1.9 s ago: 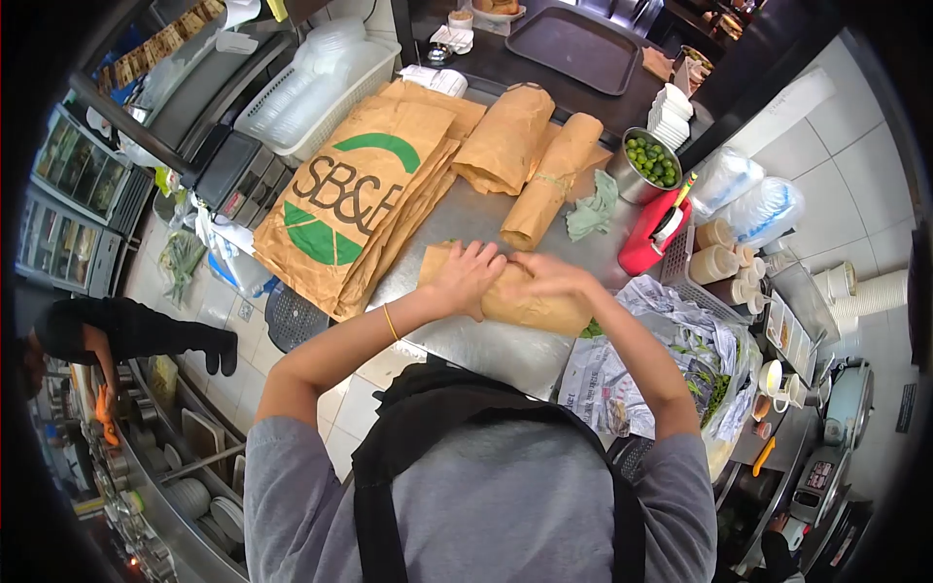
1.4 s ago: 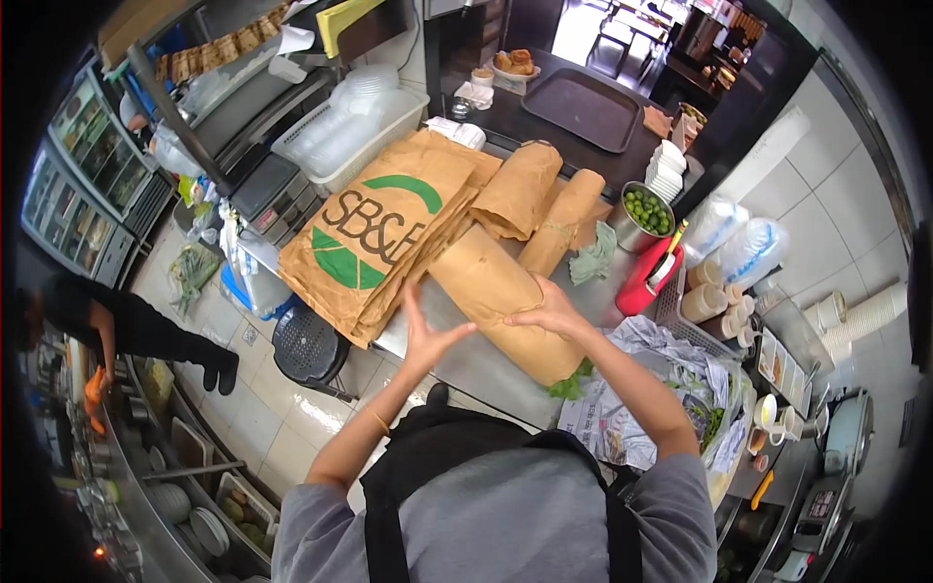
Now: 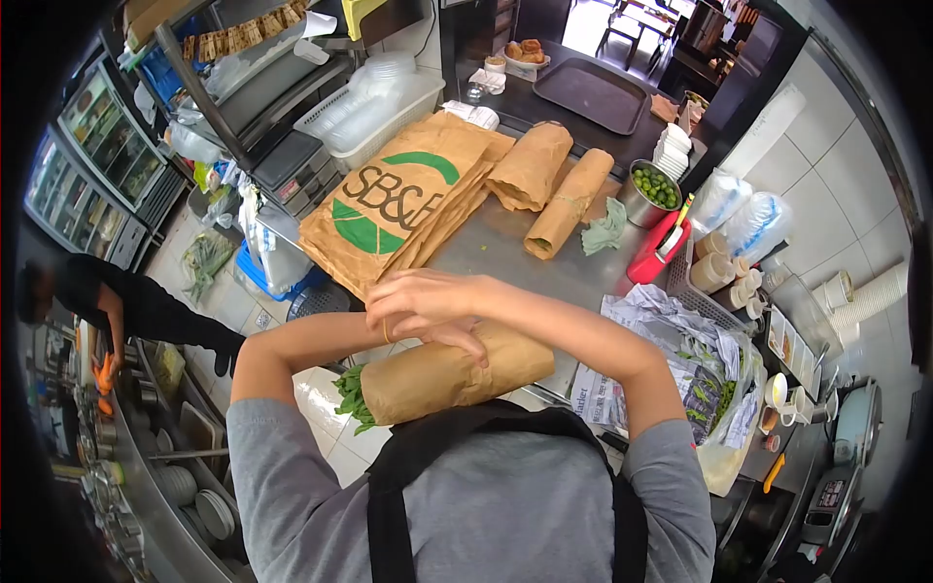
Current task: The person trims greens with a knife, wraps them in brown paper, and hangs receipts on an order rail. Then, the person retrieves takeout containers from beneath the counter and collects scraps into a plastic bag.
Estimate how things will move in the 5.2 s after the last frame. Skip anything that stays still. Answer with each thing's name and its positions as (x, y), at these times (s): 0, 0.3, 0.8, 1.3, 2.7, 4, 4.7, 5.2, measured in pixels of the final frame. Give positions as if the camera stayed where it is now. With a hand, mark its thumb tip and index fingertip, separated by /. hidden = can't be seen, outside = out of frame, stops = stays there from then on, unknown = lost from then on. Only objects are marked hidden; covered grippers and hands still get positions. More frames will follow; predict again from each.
greens wrapped in brown paper: (455, 370) (460, 364) (463, 354) (461, 316) (565, 163) stops
yellow rubber band: (386, 329) (401, 319) (517, 324) (502, 305) (574, 148) (575, 83) hidden hidden
white paper receipt: hidden hidden hidden hidden outside (579, 24) (777, 75) (824, 65)
white paper receipt: hidden hidden hidden hidden (316, 26) (525, 35) (651, 112) (634, 109)
white paper receipt: hidden hidden hidden hidden (310, 51) (486, 61) (621, 127) (602, 118)
left hand: (482, 376)/(446, 343) (490, 367)/(481, 352) (485, 361)/(509, 332) (475, 289)/(485, 293) (567, 132)/(551, 106) outside (671, 93)/(679, 91) (645, 74)/(655, 70)
right hand: (396, 332)/(388, 325) (406, 319)/(410, 314) (563, 334)/(560, 312) (549, 312)/(544, 334) (591, 144)/(586, 156) (590, 12)/outside (800, 103)/(791, 82) (830, 79)/(832, 69)

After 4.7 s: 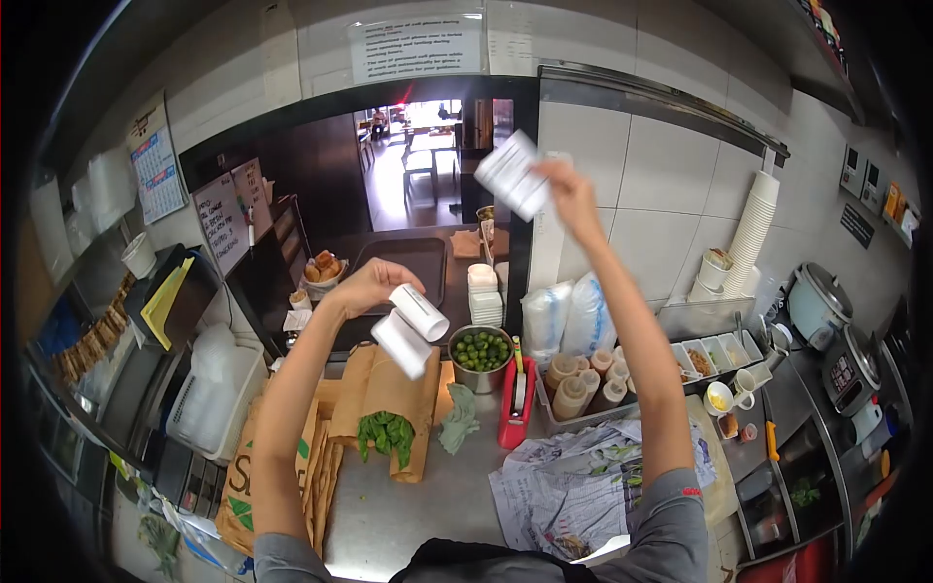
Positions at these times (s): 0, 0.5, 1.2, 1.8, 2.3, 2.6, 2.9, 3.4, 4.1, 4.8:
white paper receipt: (513, 175) (566, 99) hidden hidden hidden hidden hidden hidden hidden hidden
white paper receipt: (418, 312) (398, 326) (291, 479) outside hidden hidden hidden hidden hidden hidden
white paper receipt: (401, 345) (376, 354) (309, 494) outside hidden hidden hidden hidden hidden hidden
left hand: (411, 302)/(418, 293) (371, 312)/(377, 302) (241, 513)/(237, 497) unknown
right hand: (554, 182)/(532, 169) (582, 105)/(579, 90) (265, 500)/(261, 497) outside unknown

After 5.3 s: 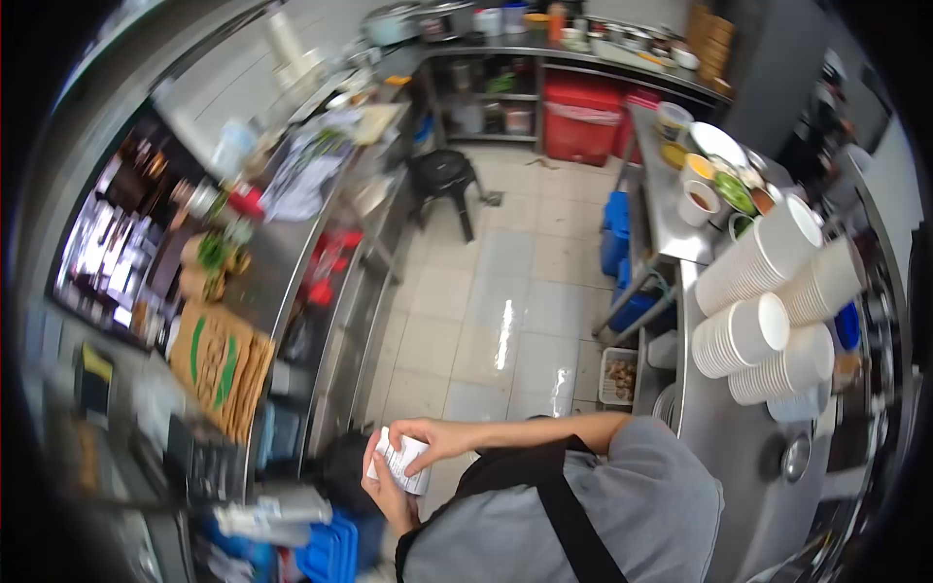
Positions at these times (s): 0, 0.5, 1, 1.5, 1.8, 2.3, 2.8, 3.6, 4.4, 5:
white paper receipt: (399, 461) (411, 289) (497, 159) (545, 78) (533, 63) (609, 9) outside hidden hidden hidden
left hand: (374, 452)/(375, 433) (393, 297)/(392, 289) (485, 149)/(486, 150) (534, 79)/(536, 77) (522, 63)/(522, 62) (551, 37)/(543, 29) (557, 41)/(548, 35) (558, 38)/(548, 32) (531, 97)/(522, 104) (474, 144)/(468, 158)
right hand: (408, 472)/(389, 450) (422, 277)/(418, 272) (508, 159)/(506, 170) (556, 80)/(551, 78) (541, 62)/(537, 60) (613, 12)/(612, 11) outside outside (508, 22)/(496, 26) (392, 167)/(393, 172)

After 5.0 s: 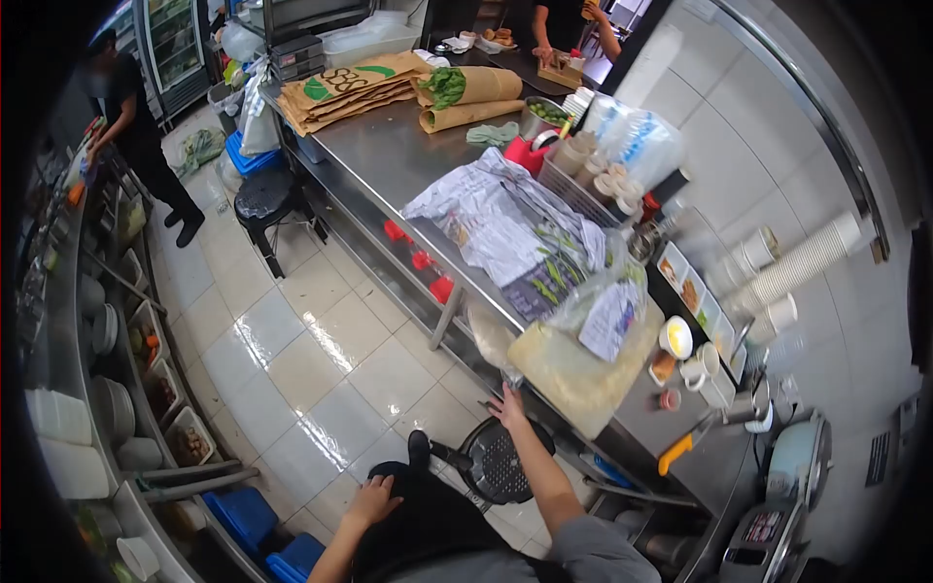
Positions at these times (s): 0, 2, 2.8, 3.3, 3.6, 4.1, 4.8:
white takeout container: hidden (501, 328) (488, 318) (485, 319) (486, 320) (475, 346) (472, 364)
left hand: (404, 502)/(391, 479) (440, 461)/(440, 455) (459, 340)/(463, 325) (459, 343)/(468, 323) (465, 343)/(473, 323) (466, 332)/(470, 332) (458, 364)/(456, 352)
right hand: (503, 381)/(509, 383) (515, 357)/(523, 339) (485, 332)/(487, 315) (492, 325)/(491, 311) (499, 316)/(496, 307) (472, 363)/(474, 347) (521, 341)/(520, 322)

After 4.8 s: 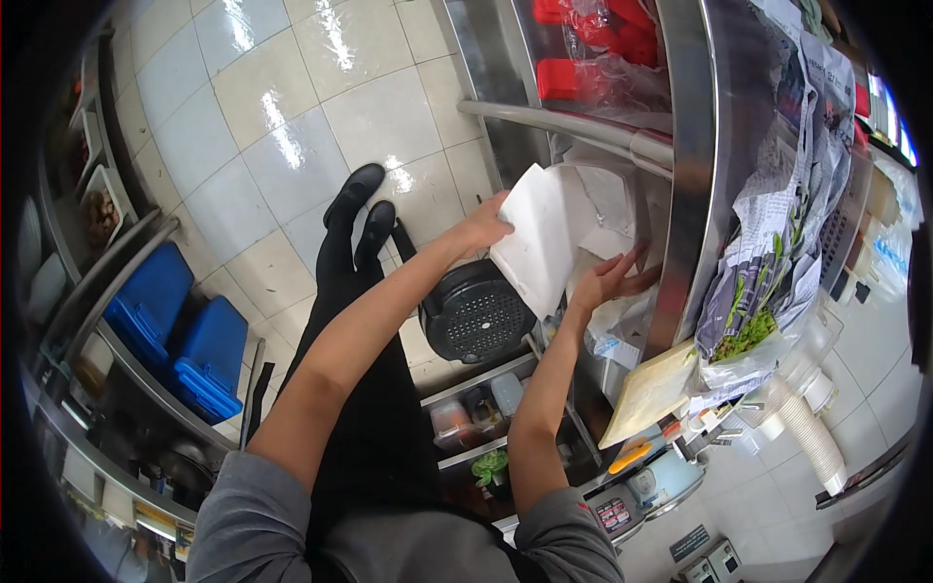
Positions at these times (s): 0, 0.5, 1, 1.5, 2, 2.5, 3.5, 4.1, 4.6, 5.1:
white takeout container: (534, 240) (544, 246) (544, 245) (548, 245) (548, 247) (538, 260) (272, 268) (249, 308) outside hidden
stack of white takeout containers: (606, 208) (619, 204) (622, 202) (619, 203) (623, 211) (629, 240) (573, 197) hidden hidden hidden
left hand: (515, 230)/(519, 197) (524, 235)/(531, 199) (531, 237)/(539, 206) (534, 240)/(540, 207) (549, 205)/(547, 208) (539, 200)/(544, 216) (233, 326)/(243, 317) (227, 379)/(216, 364) outside unknown
right hand: (621, 261)/(646, 245) (638, 247)/(663, 233) (649, 240)/(662, 237) (648, 235)/(660, 229) (665, 245)/(681, 244) (662, 295)/(680, 297) (585, 202)/(634, 205) (572, 192)/(604, 170) (402, 321)/(401, 284) (144, 465)/(134, 449)

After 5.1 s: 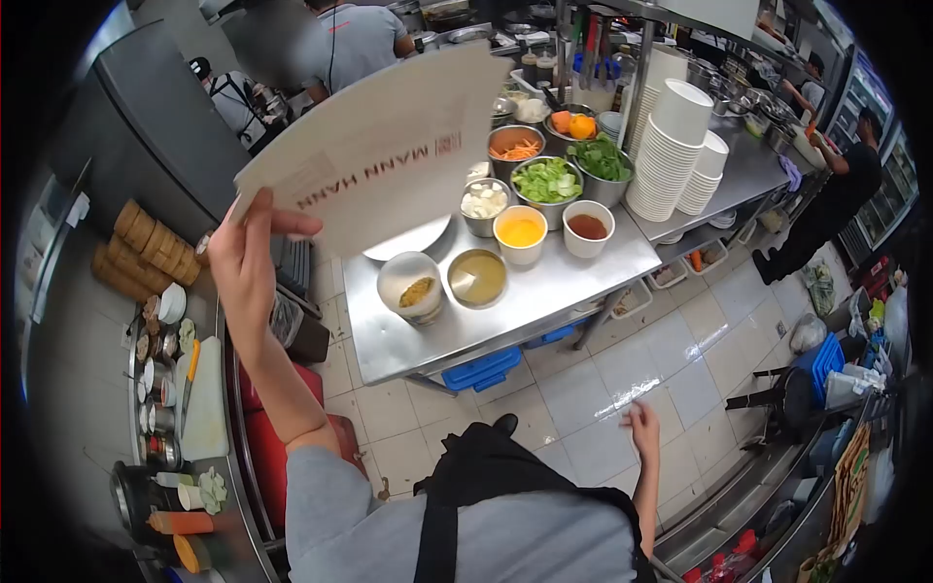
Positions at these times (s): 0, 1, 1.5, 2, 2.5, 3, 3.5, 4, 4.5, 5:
left hand: (267, 194)/(297, 189) (477, 207)/(468, 199) (639, 255)/(626, 226) (725, 565)/(765, 555) outside outside outside outside unknown
right hand: (630, 415)/(630, 404) (545, 530)/(542, 533) outside outside outside outside outside outside unknown

